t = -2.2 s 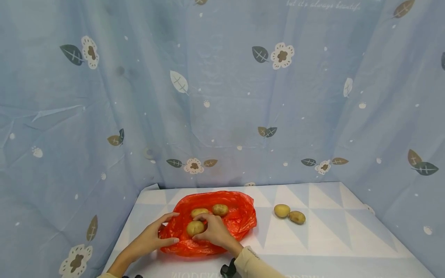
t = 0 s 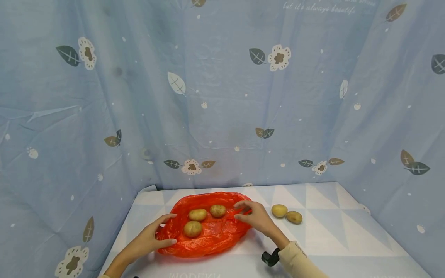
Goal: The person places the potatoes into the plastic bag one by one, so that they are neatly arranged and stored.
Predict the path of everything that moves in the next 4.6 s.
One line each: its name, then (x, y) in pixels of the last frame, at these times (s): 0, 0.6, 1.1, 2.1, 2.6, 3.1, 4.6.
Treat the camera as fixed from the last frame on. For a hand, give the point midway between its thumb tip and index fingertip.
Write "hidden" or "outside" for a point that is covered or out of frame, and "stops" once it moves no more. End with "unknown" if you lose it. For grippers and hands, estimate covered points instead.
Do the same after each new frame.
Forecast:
smooth yellow potato: (280, 210) (280, 210) (280, 210) (280, 210) (279, 209) (277, 209) (266, 205)
right hand: (233, 213) (253, 210) (267, 207) (277, 206) (275, 211) (274, 211) (263, 207)

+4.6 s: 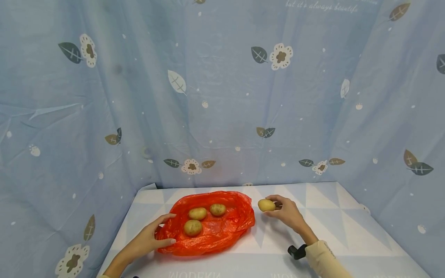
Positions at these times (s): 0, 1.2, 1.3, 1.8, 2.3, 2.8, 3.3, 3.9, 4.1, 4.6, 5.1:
smooth yellow potato: (267, 205) (250, 207) (248, 207) (240, 210) (232, 214) (224, 218) (216, 222) (212, 224) stops
right hand: (263, 206) (246, 209) (244, 210) (236, 212) (227, 216) (219, 220) (211, 224) (207, 225) (207, 225) (215, 221) (237, 212)

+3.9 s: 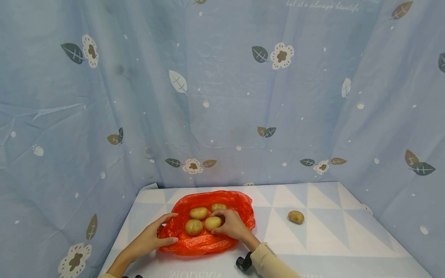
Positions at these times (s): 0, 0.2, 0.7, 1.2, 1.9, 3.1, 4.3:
right hand: (208, 225) (208, 225) (216, 220) (238, 212) (269, 209) (293, 214) (293, 215)

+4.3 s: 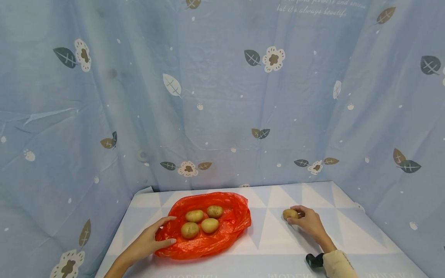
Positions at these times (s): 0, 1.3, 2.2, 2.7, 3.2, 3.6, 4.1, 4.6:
oval brown-spotted potato: (291, 215) (275, 210) (265, 210) (258, 211) (250, 212) (242, 213) (235, 216) (230, 219)
right hand: (288, 215) (272, 210) (262, 210) (255, 212) (247, 213) (239, 215) (231, 218) (225, 220)

